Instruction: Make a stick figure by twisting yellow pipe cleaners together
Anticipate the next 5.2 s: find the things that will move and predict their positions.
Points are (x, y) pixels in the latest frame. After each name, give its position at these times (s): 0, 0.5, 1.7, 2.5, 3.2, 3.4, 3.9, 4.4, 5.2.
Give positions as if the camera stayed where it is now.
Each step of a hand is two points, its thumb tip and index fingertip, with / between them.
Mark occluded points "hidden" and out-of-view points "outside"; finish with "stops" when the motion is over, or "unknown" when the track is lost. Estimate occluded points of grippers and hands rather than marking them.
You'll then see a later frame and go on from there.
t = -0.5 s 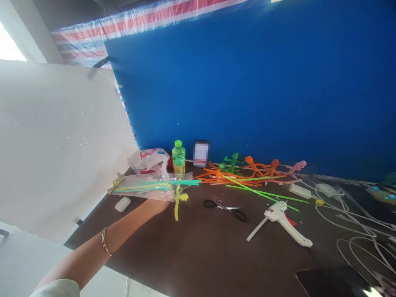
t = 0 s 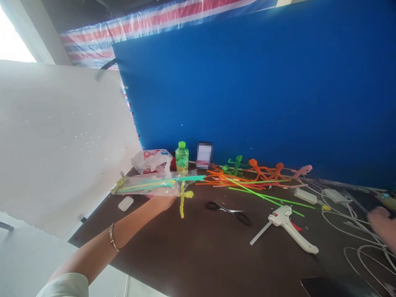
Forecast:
yellow pipe cleaner stick figure: (185, 195) (190, 192) (204, 200) (203, 202) (201, 201) (201, 201) (207, 204) (209, 208) (204, 203)
clear plastic pack of pipe cleaners: (154, 185) (152, 182) (132, 182) stops

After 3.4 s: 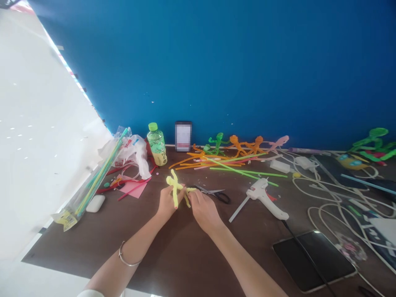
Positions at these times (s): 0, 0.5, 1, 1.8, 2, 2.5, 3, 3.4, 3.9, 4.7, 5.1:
yellow pipe cleaner stick figure: (179, 187) (186, 189) (187, 194) (182, 189) (181, 190) (182, 189) (184, 187) (184, 189) stops
left hand: (186, 190)/(185, 187) (189, 196)/(191, 193) (191, 201)/(193, 195) (188, 192)/(185, 191) (187, 195)/(185, 191) (188, 192)/(185, 192) (189, 193)/(189, 192) (189, 194)/(191, 193) (188, 197)/(189, 193) (191, 194)/(189, 187) (189, 196)/(188, 190)

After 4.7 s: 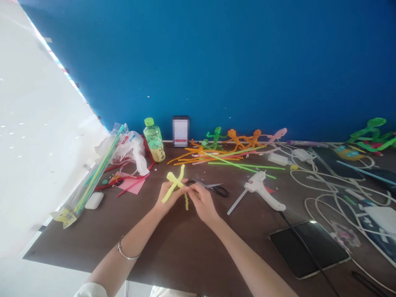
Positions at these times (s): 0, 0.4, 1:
left hand: (190, 188)/(187, 182) (187, 190)/(186, 185) (182, 185)/(183, 180)
right hand: (189, 189)/(189, 196) (187, 189)/(192, 197) (198, 179)/(194, 182)

